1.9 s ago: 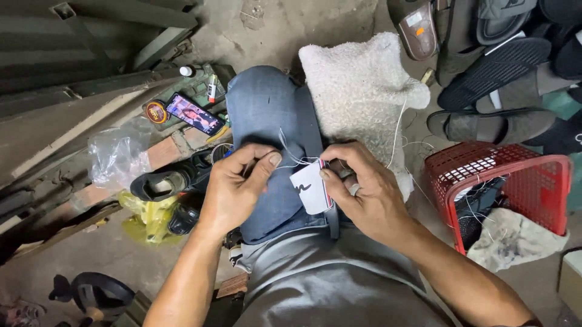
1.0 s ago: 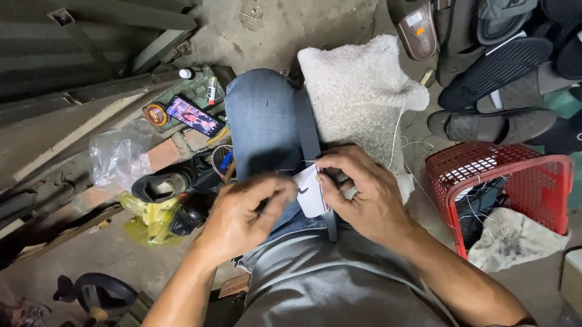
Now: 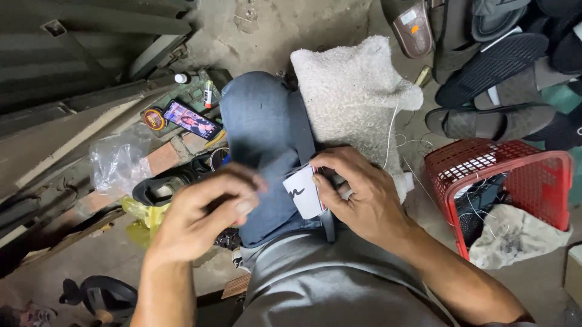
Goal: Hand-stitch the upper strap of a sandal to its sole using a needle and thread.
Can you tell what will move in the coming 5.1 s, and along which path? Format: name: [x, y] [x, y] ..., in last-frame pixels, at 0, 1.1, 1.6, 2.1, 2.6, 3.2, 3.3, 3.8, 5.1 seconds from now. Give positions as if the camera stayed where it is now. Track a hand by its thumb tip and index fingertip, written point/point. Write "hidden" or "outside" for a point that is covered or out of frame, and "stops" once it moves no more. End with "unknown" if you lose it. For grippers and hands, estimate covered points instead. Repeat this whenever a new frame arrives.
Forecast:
white thread: [280, 179] [257, 216] [278, 187] [328, 180] [341, 172] [418, 164] [417, 165] [410, 169] [263, 184]
stitching needle awl: hidden hidden [278, 209] [291, 215] [307, 216] [324, 208] [328, 209] hidden hidden
left hand: [251, 204]/[261, 204] [204, 253]/[215, 263] [262, 241]/[272, 221] [275, 244]/[287, 226] [289, 248]/[305, 220] [306, 246]/[322, 219] [309, 245]/[327, 218] [318, 249]/[332, 220] [242, 218]/[232, 202]
right hand: [316, 179]/[311, 164] [315, 185]/[311, 173] [327, 187]/[321, 160] [336, 203]/[333, 202] [376, 167]/[379, 182] [449, 156]/[452, 173] [450, 159]/[451, 175] [433, 174]/[437, 187] [322, 220]/[328, 176]

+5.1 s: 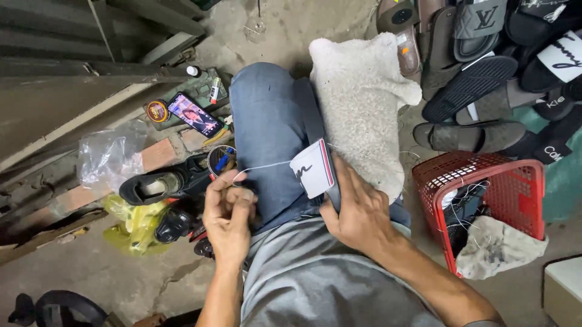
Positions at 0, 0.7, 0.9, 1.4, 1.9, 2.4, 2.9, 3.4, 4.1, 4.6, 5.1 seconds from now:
black sandal with white strap: [316, 154] [306, 160] [308, 155] [310, 150] [311, 148] [314, 146] [314, 145] [314, 143] [307, 141] [300, 149] [308, 155]
white thread: [267, 165] [318, 160] [320, 161] [351, 156] [351, 156] [351, 156] [351, 156] [351, 156] [338, 155] [303, 157] [320, 165]
stitching needle awl: hidden [271, 180] [278, 176] [300, 165] [303, 161] [306, 164] hidden hidden hidden [293, 152] hidden
left hand: [248, 193]/[238, 176] [252, 214]/[259, 188] [254, 206]/[265, 184] [259, 198]/[286, 172] [262, 191]/[292, 165] [262, 197]/[300, 163] [271, 188]/[310, 159] [275, 187]/[315, 160] [279, 157]/[304, 145] [271, 164]/[287, 157] [290, 170]/[299, 160]
right hand: [326, 199]/[333, 155] [314, 218]/[329, 170] [317, 195]/[328, 165] [316, 180]/[329, 140] [318, 181]/[330, 141] [305, 182]/[332, 146] [306, 180]/[334, 147] [308, 179]/[333, 148] [291, 188]/[327, 148] [324, 170]/[322, 153] [333, 180]/[332, 164]

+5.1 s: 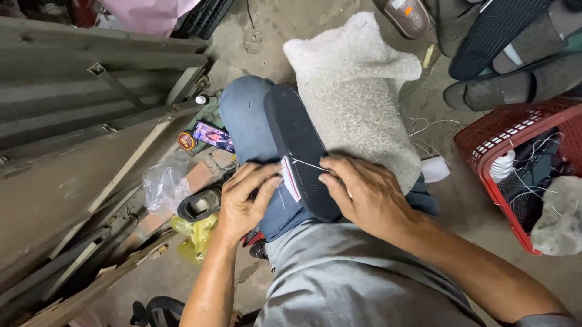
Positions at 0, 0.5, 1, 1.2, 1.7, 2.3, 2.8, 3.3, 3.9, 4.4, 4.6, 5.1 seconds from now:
black sandal with white strap: [299, 156] [295, 150] [293, 140] [292, 140] [293, 141] [293, 141] [293, 146] [295, 145] stops
white thread: [310, 164] [301, 167] [302, 164] [301, 164] [301, 163] [301, 164] [302, 162] [302, 161] [417, 103] [417, 103] [417, 103] [315, 165]
stitching needle awl: hidden hidden hidden hidden hidden hidden [272, 168] hidden hidden hidden hidden [297, 151]
left hand: [277, 177]/[283, 166] [282, 168]/[273, 177] [283, 163]/[263, 178] [282, 163]/[258, 177] [284, 166]/[257, 180] [285, 167]/[255, 183] [272, 178]/[263, 185] [245, 203]/[281, 166] [258, 187]/[291, 161] [260, 175]/[301, 155] [267, 175]/[298, 159] [273, 165]/[282, 161]
right hand: [321, 178]/[317, 163] [290, 182]/[315, 177] [286, 175]/[315, 174] [287, 174]/[313, 173] [287, 174]/[312, 173] [288, 176]/[313, 173] [288, 178]/[312, 175] [294, 194]/[308, 159] [301, 192]/[310, 162] [302, 197]/[313, 161] [303, 189]/[314, 159] [332, 172]/[323, 162]

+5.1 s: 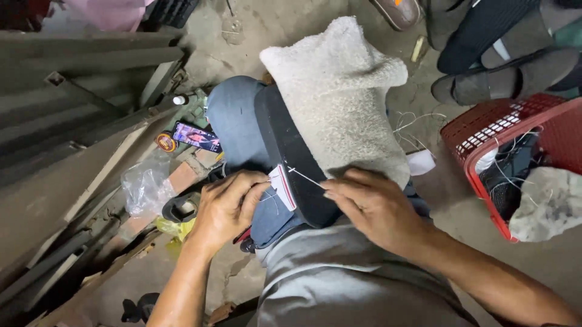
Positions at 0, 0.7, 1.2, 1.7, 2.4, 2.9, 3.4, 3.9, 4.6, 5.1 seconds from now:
white thread: [308, 178] [298, 166] [281, 168] [280, 167] [255, 185] [260, 189] [324, 184] [307, 182] [271, 164] [263, 175]
stitching needle awl: [290, 169] hidden hidden hidden hidden hidden hidden hidden [271, 171] [272, 178]
left hand: [265, 185]/[275, 180] [265, 185]/[271, 193] [263, 184]/[265, 195] [279, 180]/[266, 184] [260, 200]/[233, 191] [245, 218]/[232, 220] [255, 196]/[242, 211] [269, 186]/[273, 167] [268, 175]/[272, 177] [275, 236]/[276, 236]
right hand: [329, 193]/[318, 182] [314, 173]/[300, 168] [319, 177]/[276, 161] [312, 176]/[276, 165] [312, 179]/[281, 168] [323, 189]/[306, 157] [360, 216]/[345, 209] [329, 228]/[317, 208] [304, 212]/[299, 166] [311, 217]/[310, 168]

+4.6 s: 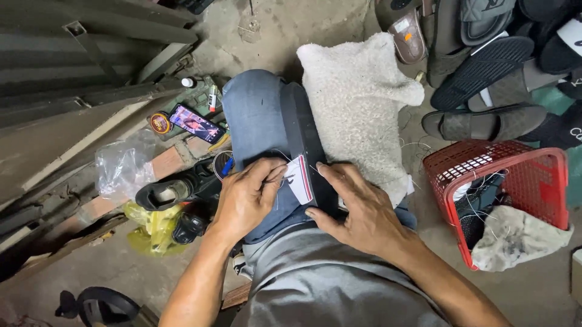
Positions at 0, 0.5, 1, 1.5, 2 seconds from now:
white thread: [285, 160] [278, 169] [277, 198] [320, 166] [324, 179]
stitching needle awl: [285, 166] [285, 173] [285, 180] [284, 187] hidden
left hand: [282, 169]/[285, 172] [281, 229]/[281, 230] [251, 230]/[252, 229] [277, 207]/[282, 181] [289, 211]/[302, 185]
right hand: [311, 211]/[314, 166] [315, 217]/[322, 170] [423, 188]/[423, 211] [358, 185]/[365, 165] [363, 212]/[358, 223]

